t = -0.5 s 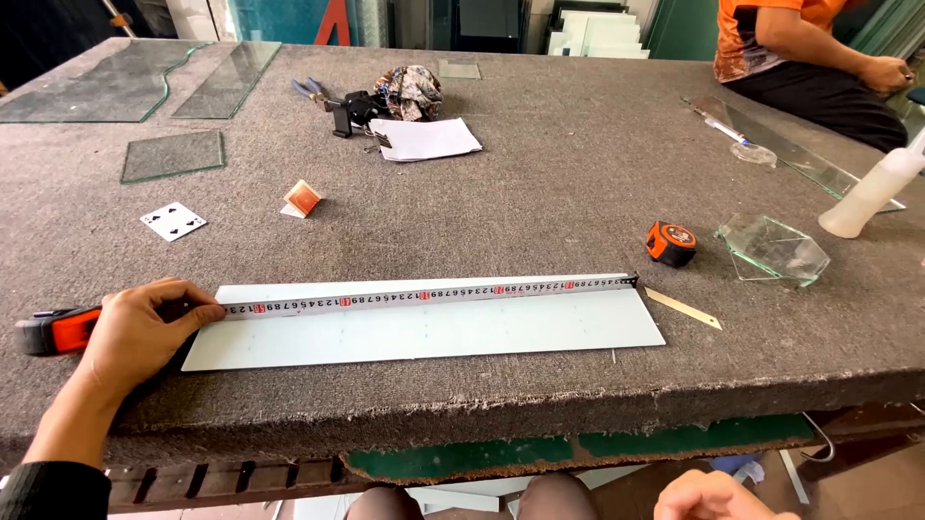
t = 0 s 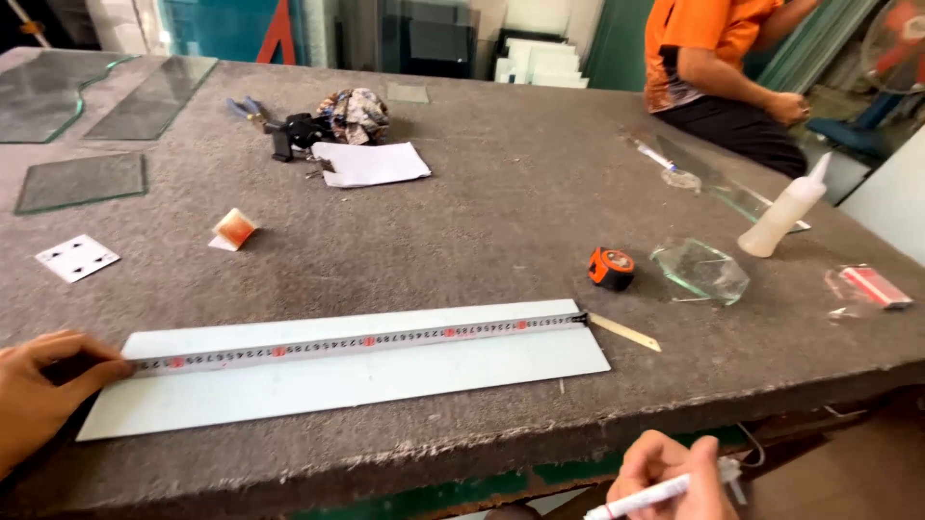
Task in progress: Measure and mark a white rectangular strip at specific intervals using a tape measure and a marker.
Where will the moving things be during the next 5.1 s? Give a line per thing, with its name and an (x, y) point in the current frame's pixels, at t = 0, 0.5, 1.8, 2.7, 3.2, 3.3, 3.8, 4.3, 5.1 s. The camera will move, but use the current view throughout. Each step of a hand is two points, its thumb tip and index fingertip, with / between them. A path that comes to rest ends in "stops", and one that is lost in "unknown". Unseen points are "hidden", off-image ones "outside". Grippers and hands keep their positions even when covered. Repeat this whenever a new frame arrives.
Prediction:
black and orange tape measure with extended blade: (279, 351) (290, 346) (276, 355) (268, 358) stops
white marker with green band: (658, 493) (609, 310) (591, 308) (589, 310) (595, 311) (593, 311) stops
left hand: (130, 364)/(130, 368) (153, 359)/(151, 359) (126, 365)/(123, 366) (121, 370)/(115, 371) (117, 369)/(111, 371) (117, 369)/(110, 371) (112, 375)/(101, 374) stops
right hand: (713, 437)/(633, 479) (597, 307)/(584, 307) (573, 304)/(576, 313) (568, 307)/(568, 319) stops

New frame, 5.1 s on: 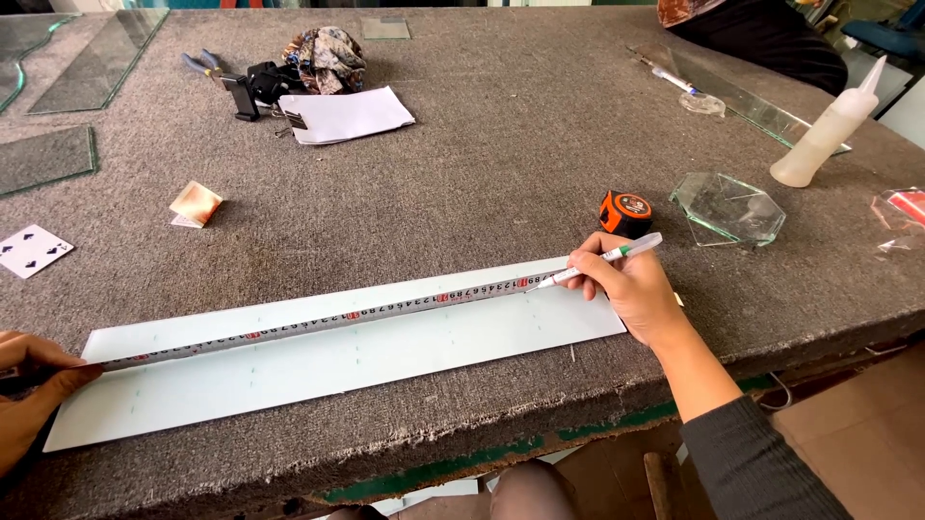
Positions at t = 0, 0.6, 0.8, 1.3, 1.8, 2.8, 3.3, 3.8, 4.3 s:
black and orange tape measure with extended blade: (253, 337) (255, 336) (257, 336) outside outside outside outside outside outside
white marker with green band: (597, 261) (599, 259) (601, 259) (545, 274) (523, 284) (522, 286) (522, 287) (523, 286) (516, 280)
right hand: (572, 257)/(573, 271) (575, 257)/(573, 267) (578, 256)/(575, 266) (541, 265)/(524, 273) (508, 274)/(502, 289) (507, 277)/(499, 290) (506, 277)/(499, 290) (506, 276)/(498, 290) (504, 273)/(494, 282)

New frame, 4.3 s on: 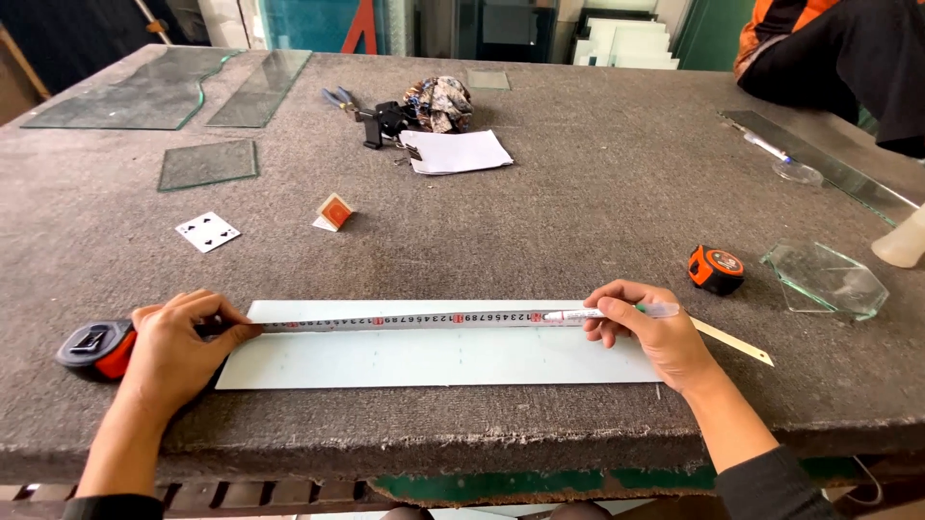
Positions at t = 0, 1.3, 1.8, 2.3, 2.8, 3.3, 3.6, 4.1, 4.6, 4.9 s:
white marker with green band: (607, 312) (529, 314) (529, 316) (534, 313) (471, 303) (450, 307) stops
left hand: (255, 329)/(242, 332) (258, 326)/(245, 328) (257, 326)/(246, 328) (257, 327)/(246, 329) (269, 323)/(254, 318) stops
right hand: (597, 304)/(585, 311) (517, 309)/(509, 316) (517, 309)/(510, 317) (521, 306)/(512, 312) (456, 298)/(451, 299) (436, 302)/(433, 302) (435, 306)/(432, 305) (434, 307)/(431, 307) (436, 307)/(431, 306) (439, 297)/(434, 299)

